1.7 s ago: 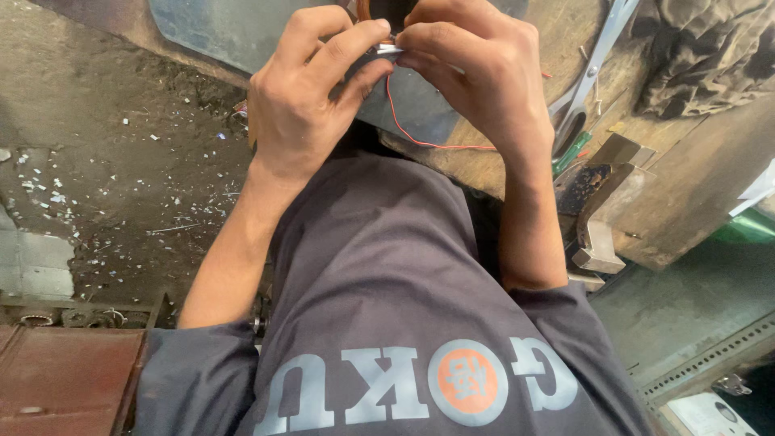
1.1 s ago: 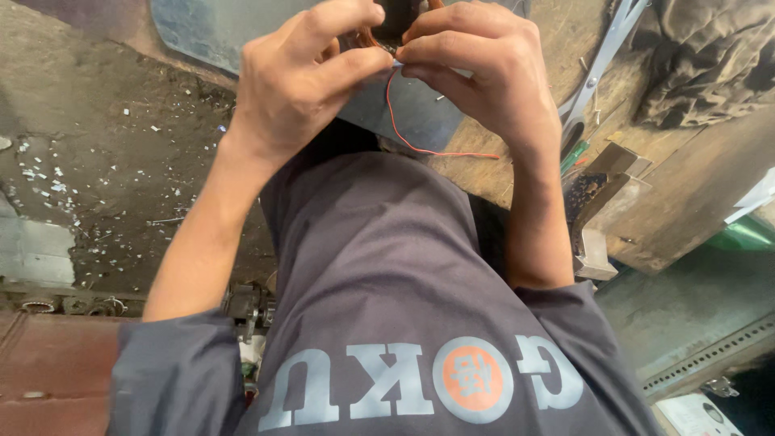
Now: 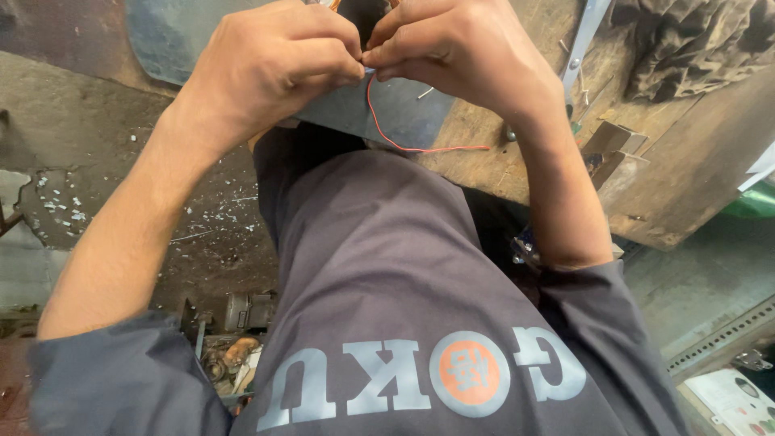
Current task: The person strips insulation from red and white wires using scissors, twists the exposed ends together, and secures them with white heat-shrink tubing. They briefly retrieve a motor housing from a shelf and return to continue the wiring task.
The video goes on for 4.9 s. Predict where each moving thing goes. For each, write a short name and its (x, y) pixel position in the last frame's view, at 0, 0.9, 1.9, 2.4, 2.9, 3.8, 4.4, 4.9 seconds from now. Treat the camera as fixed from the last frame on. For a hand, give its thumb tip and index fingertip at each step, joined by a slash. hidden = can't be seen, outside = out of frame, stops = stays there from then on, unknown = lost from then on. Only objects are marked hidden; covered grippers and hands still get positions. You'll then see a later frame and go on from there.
red wire with white sleeve: (387, 139) (387, 139) (387, 139) (384, 121) (433, 239) (509, 171) (455, 165) (400, 195)
dark lead wire with white sleeve: (368, 70) (369, 63) (384, 68) stops
left hand: (340, 77)/(344, 71) (340, 69)/(351, 65) (233, 33)/outside (234, 26)/outside (438, 172)/(435, 203) (477, 173)/(483, 167) (401, 181)/(413, 176) (414, 131)/(418, 122)
right hand: (384, 76)/(378, 58) (385, 53)/(379, 54) (491, 132)/(508, 117) (382, 136)/(393, 127) (434, 248)/(446, 247) (384, 215)/(388, 206) (495, 94)/(516, 100) (459, 83)/(468, 85)

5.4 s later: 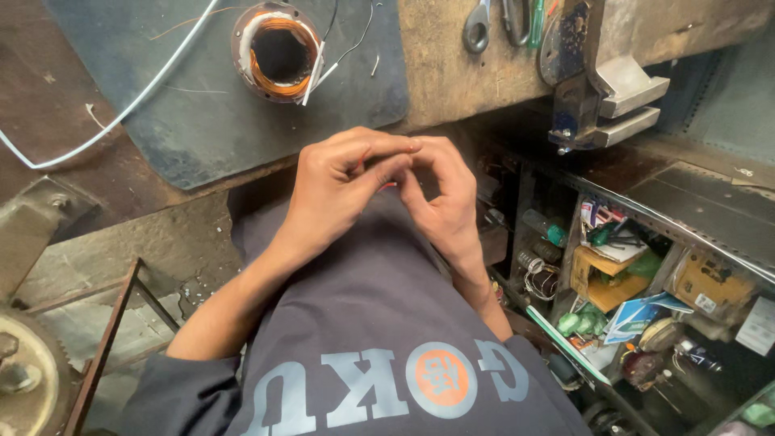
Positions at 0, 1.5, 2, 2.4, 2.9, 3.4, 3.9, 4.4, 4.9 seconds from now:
red wire with white sleeve: (390, 185) (369, 180) (339, 164) (368, 141) (392, 135) (362, 141) (391, 130) (385, 124) (407, 126)
large grey-handled scissors: (494, 10) (503, 39) (495, 141) (498, 155) (508, 155) (506, 158) (509, 155) (497, 163) (568, 63)
left hand: (402, 164)/(411, 142) (468, 149)/(459, 131) (473, 147)/(472, 130) (483, 146)/(485, 123) (489, 141)/(500, 119) (491, 145)/(490, 136) (486, 145)/(503, 117) (488, 150)/(495, 134) (493, 144)/(508, 129)
right hand: (401, 171)/(408, 153) (497, 122)/(492, 61) (450, 231)/(482, 136) (457, 227)/(481, 145) (463, 206)/(502, 141) (489, 220)/(487, 162) (482, 192)/(502, 139) (495, 232)/(476, 191) (509, 134)/(534, 52)

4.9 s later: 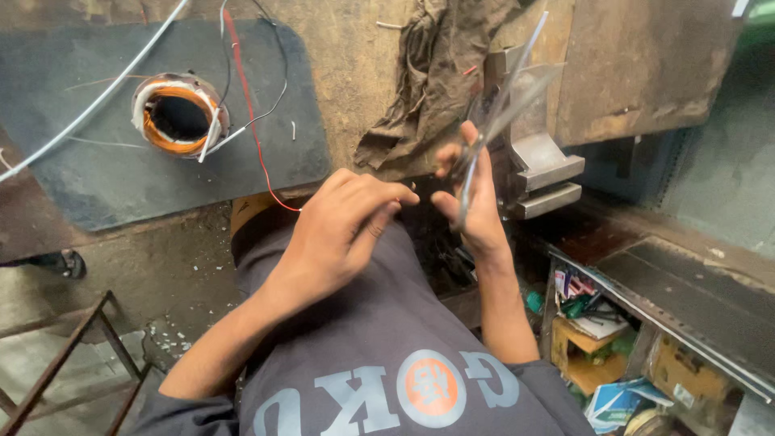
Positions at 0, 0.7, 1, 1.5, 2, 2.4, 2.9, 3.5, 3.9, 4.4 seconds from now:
red wire with white sleeve: (269, 188) (325, 303) (268, 302) (218, 280) (229, 262) (216, 284) (202, 230) (224, 206) (232, 207) (225, 213)
large grey-handled scissors: (482, 139) (394, 76) stops
thin copper winding lead: hidden hidden hidden hidden hidden hidden hidden (230, 173) (223, 180) (220, 185)
left hand: (390, 210)/(404, 197) (298, 389)/(304, 375) (192, 392)/(193, 378) (200, 305)/(188, 274) (200, 259)/(215, 266) (185, 251)/(201, 255) (197, 231)/(190, 222) (239, 193)/(235, 188) (236, 198)/(237, 185) (241, 198)/(243, 189)
right hand: (433, 200)/(463, 127) (365, 291)/(321, 266) (294, 204)/(277, 169) (296, 115)/(304, 82) (336, 128)/(335, 136) (237, 193)/(251, 176) (265, 206)/(263, 194) (274, 203)/(277, 200) stops

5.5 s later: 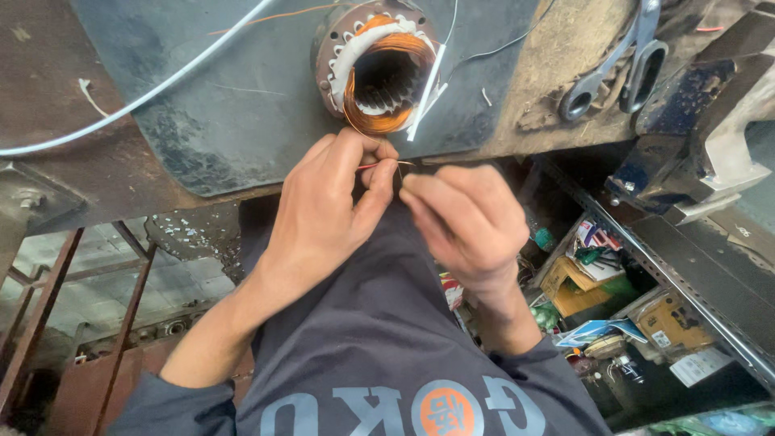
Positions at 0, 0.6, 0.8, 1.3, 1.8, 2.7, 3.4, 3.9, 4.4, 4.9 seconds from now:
right hand: (408, 183)/(418, 173) (407, 154)/(412, 144) (399, 192)/(406, 181) (409, 158)/(417, 148) (407, 162)/(411, 147) (407, 163)/(415, 151) (412, 158)/(416, 147) (413, 177)/(416, 168) (403, 153)/(412, 142) (401, 170)/(405, 158)

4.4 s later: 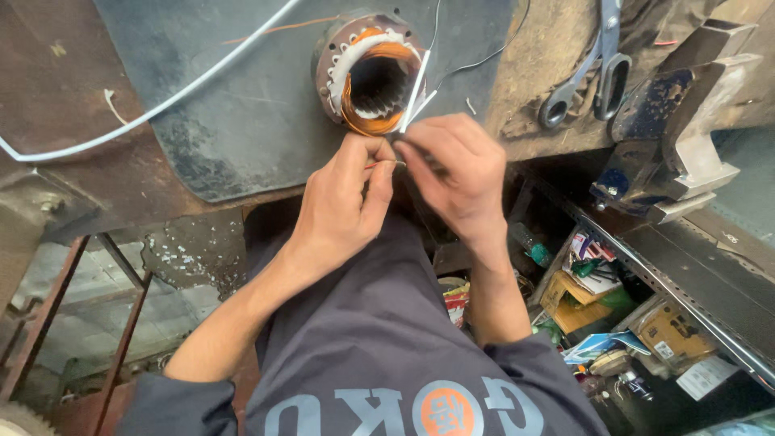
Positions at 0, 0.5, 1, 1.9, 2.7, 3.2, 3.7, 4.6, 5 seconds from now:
right hand: (397, 160)/(405, 148) (396, 176)/(399, 164) (402, 188)/(404, 178) (393, 163)/(401, 153) (395, 167)/(400, 155) (401, 185)/(404, 177) (399, 164)/(402, 156) (396, 178)/(400, 169) (398, 159)/(402, 152)

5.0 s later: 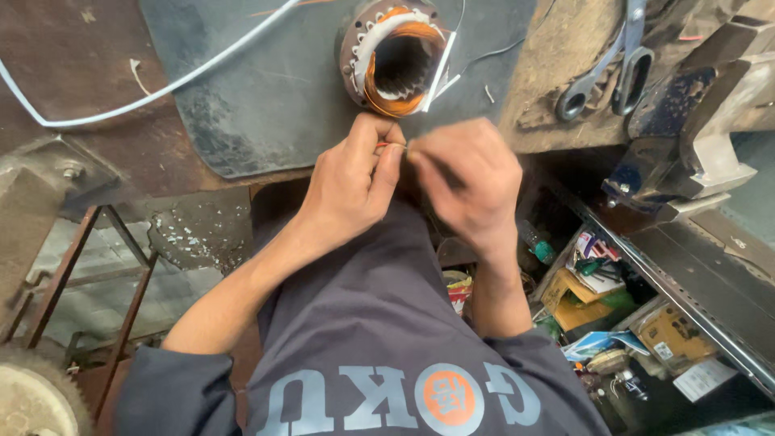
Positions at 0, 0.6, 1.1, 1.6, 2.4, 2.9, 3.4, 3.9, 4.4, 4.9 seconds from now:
large grey-handled scissors: (632, 27) (632, 27) (632, 27) (632, 27) (632, 27) (632, 27) (567, 119) (507, 204) (401, 175) (401, 170)
thin copper winding lead: (379, 114) (382, 130) hidden hidden hidden hidden hidden hidden hidden hidden
left hand: (397, 146)/(388, 136) (396, 148)/(389, 143) (389, 142)/(387, 131) (393, 144)/(388, 132) (394, 143)/(391, 130) (396, 149)/(394, 119) (394, 144)/(388, 130) (394, 148)/(391, 125) (392, 150)/(384, 132) (385, 149)/(374, 132)
right hand: (413, 144)/(417, 137) (414, 156)/(427, 134) (392, 152)/(391, 142) (408, 131)/(414, 124) (410, 143)/(403, 150) (566, 90)/(635, 59) unknown

